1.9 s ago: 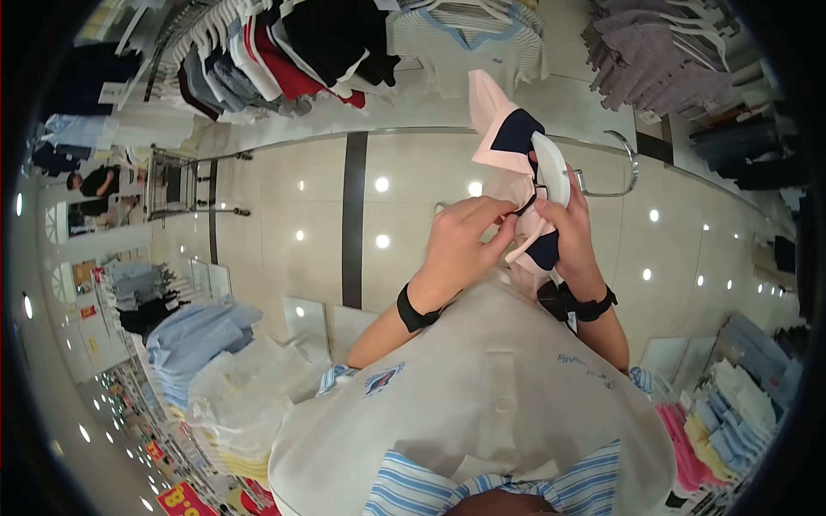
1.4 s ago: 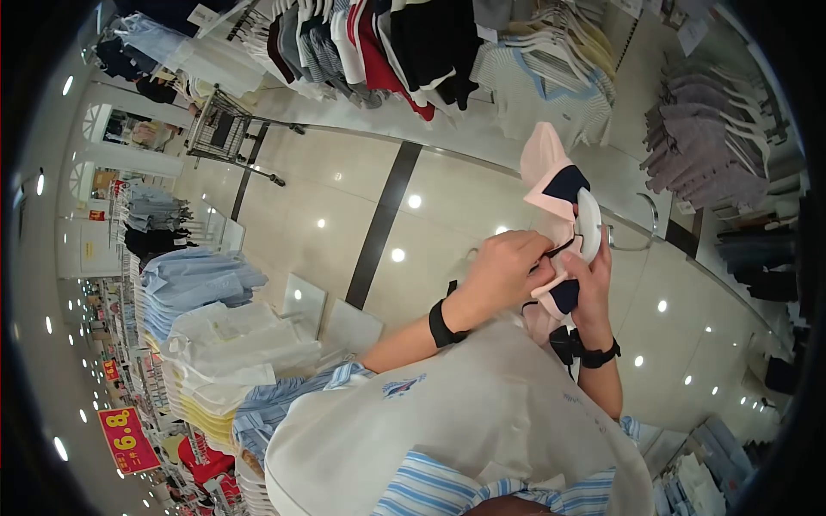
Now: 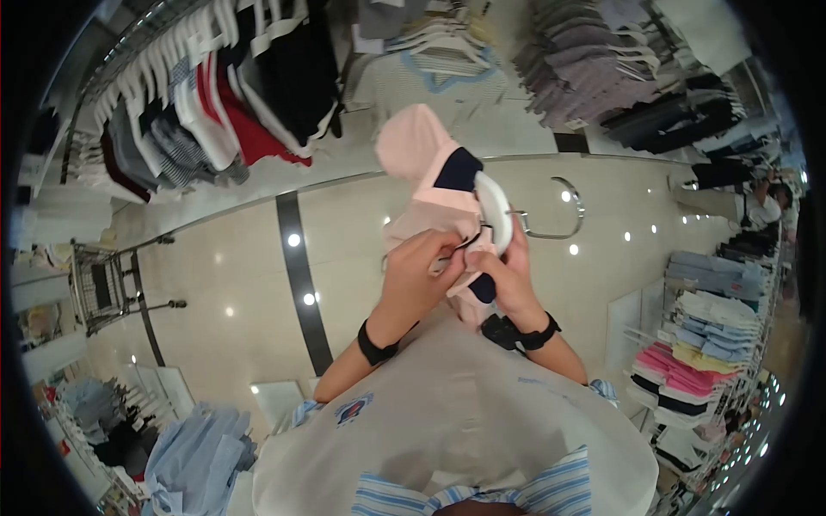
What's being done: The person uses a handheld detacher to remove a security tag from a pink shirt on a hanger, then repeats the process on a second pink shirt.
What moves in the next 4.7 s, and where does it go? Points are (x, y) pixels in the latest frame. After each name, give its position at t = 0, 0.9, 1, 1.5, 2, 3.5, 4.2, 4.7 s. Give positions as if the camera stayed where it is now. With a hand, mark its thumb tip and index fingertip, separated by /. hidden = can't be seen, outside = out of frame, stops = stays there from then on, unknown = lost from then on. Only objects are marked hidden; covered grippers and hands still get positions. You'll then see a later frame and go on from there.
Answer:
pink shirt with navy collar on a white hanger: (454, 210) (564, 171) (564, 171) (533, 170) (372, 187) (573, 215) (555, 225) (391, 233)
left hand: (460, 255)/(456, 244) (570, 212)/(569, 204) (571, 214)/(570, 206) (541, 214)/(540, 206) (394, 231)/(388, 220) (580, 258)/(573, 248) (558, 264)/(556, 257) (407, 278)/(398, 268)
right hand: (471, 254)/(479, 196) (586, 204)/(569, 154) (587, 207)/(568, 155) (560, 205)/(541, 154) (397, 227)/(387, 170) (589, 249)/(581, 204) (575, 258)/(560, 212) (414, 276)/(405, 221)

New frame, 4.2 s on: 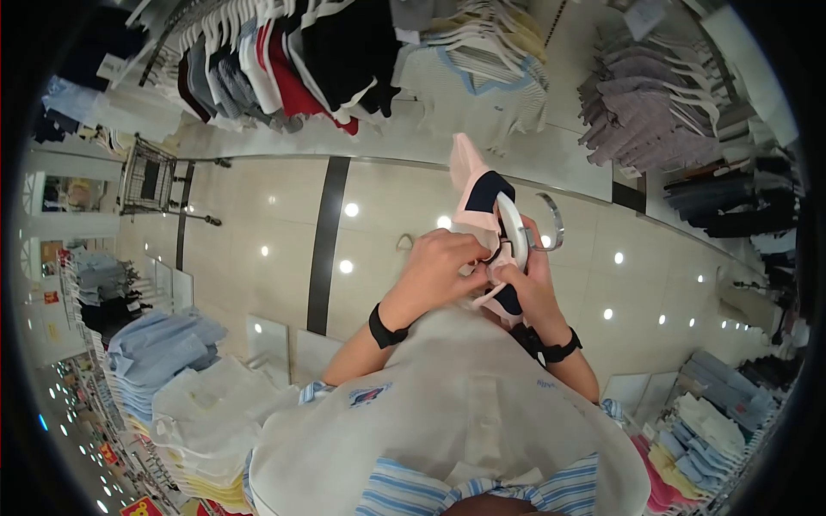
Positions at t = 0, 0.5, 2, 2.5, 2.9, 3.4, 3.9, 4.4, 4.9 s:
pink shirt with navy collar on a white hanger: (490, 224) (324, 182) (494, 207) (531, 226) (484, 210) (333, 164) (309, 160) (333, 164) (470, 193)
left hand: (482, 269)/(480, 259) (327, 225)/(321, 213) (491, 256)/(481, 244) (525, 273)/(511, 266) (484, 259)/(471, 256) (330, 210)/(330, 205) (306, 203)/(307, 197) (329, 204)/(333, 203) (472, 247)/(466, 243)
right hand: (500, 268)/(504, 215) (324, 221)/(336, 175) (500, 252)/(512, 204) (538, 266)/(542, 217) (496, 251)/(496, 198) (335, 194)/(348, 151) (304, 189)/(324, 146) (329, 194)/(345, 152) (480, 236)/(484, 187)

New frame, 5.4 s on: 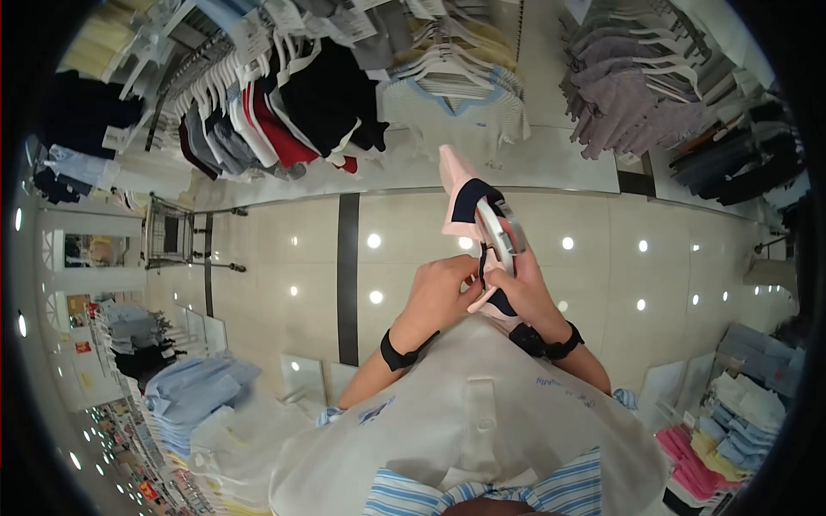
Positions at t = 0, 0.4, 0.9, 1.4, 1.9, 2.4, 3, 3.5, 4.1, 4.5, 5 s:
pink shirt with navy collar on a white hanger: (480, 232) (433, 246) (400, 254) (411, 249) (416, 249) (416, 252) (414, 253) (417, 250) (417, 251) (415, 255) (412, 257)
left hand: (482, 282)/(472, 278) (441, 293)/(435, 291) (422, 296)/(411, 292) (428, 293)/(415, 288) (426, 291)/(421, 287) (428, 295)/(420, 293) (425, 298)/(424, 292) (431, 295)/(427, 292) (434, 296)/(429, 288) (428, 299)/(422, 294) (423, 302)/(417, 298)
right hand: (490, 269)/(488, 219) (447, 280)/(445, 232) (419, 288)/(414, 240) (422, 284)/(419, 237) (430, 284)/(425, 237) (430, 288)/(427, 241) (427, 286)/(426, 240) (430, 282)/(429, 235) (428, 285)/(430, 236) (428, 289)/(427, 240) (426, 292)/(427, 243)

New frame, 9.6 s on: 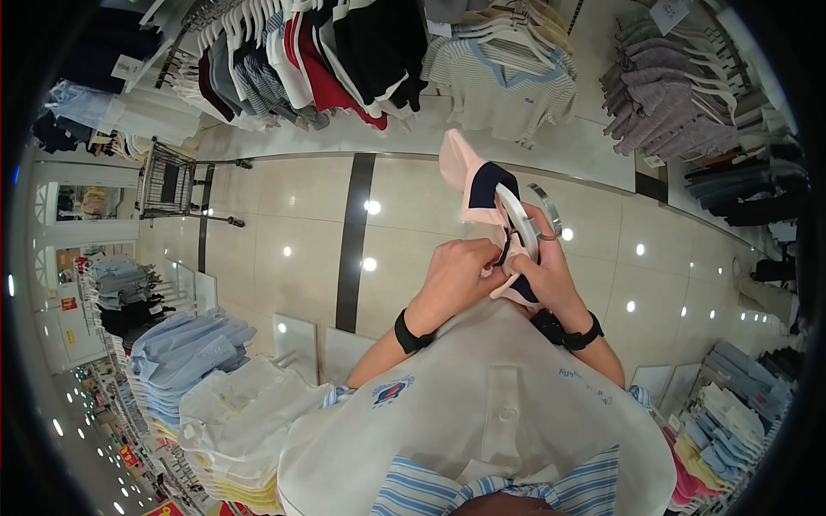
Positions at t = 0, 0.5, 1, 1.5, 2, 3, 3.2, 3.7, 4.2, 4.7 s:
pink shirt with navy collar on a white hanger: (494, 219) (492, 220) (494, 218) (493, 217) (495, 216) (590, 218) (597, 212) (571, 193) (486, 131) (432, 103)
left hand: (500, 269)/(489, 265) (497, 270)/(485, 267) (497, 269)/(486, 265) (498, 268)/(486, 264) (499, 268)/(488, 265) (586, 266)/(577, 262) (592, 266)/(584, 262) (581, 245)/(570, 242) (495, 178)/(484, 172) (420, 143)/(418, 137)
right hand: (513, 257)/(513, 206) (512, 256)/(511, 204) (512, 254)/(512, 203) (513, 253)/(511, 201) (512, 254)/(512, 202) (607, 257)/(608, 208) (616, 248)/(611, 203) (595, 227)/(582, 182) (506, 157)/(499, 122) (445, 124)/(457, 91)

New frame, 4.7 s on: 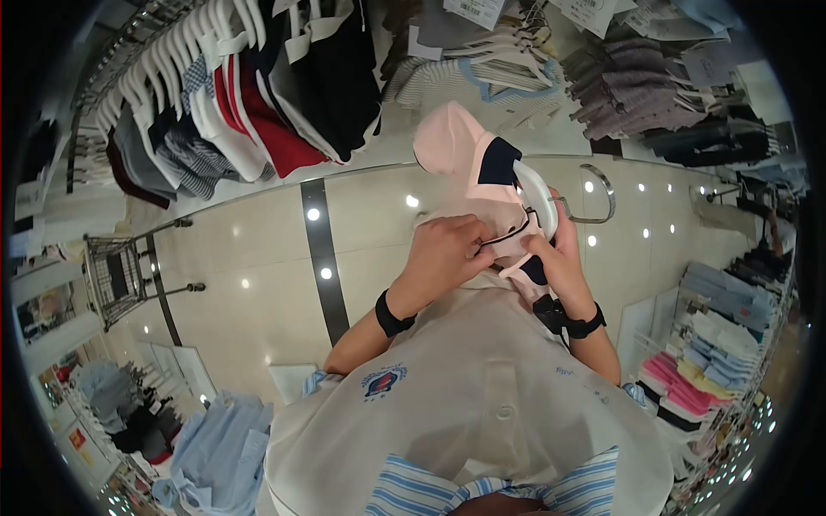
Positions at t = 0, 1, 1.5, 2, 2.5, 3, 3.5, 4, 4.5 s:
pink shirt with navy collar on a white hanger: (493, 200) (591, 303) (560, 357) (491, 330) (429, 267) (480, 253) (614, 256) (615, 273) (593, 292)
left hand: (484, 251)/(479, 242) (593, 339)/(593, 327) (561, 378)/(558, 373) (502, 355)/(497, 347) (440, 301)/(438, 291) (491, 285)/(493, 273) (615, 281)/(615, 278) (616, 299)/(618, 290) (596, 316)/(597, 306)
right hand: (527, 240)/(526, 187) (591, 335)/(601, 289) (568, 376)/(564, 348) (512, 351)/(502, 320) (456, 301)/(451, 265) (508, 284)/(504, 250) (621, 281)/(618, 248) (627, 287)/(622, 255) (610, 307)/(605, 274)

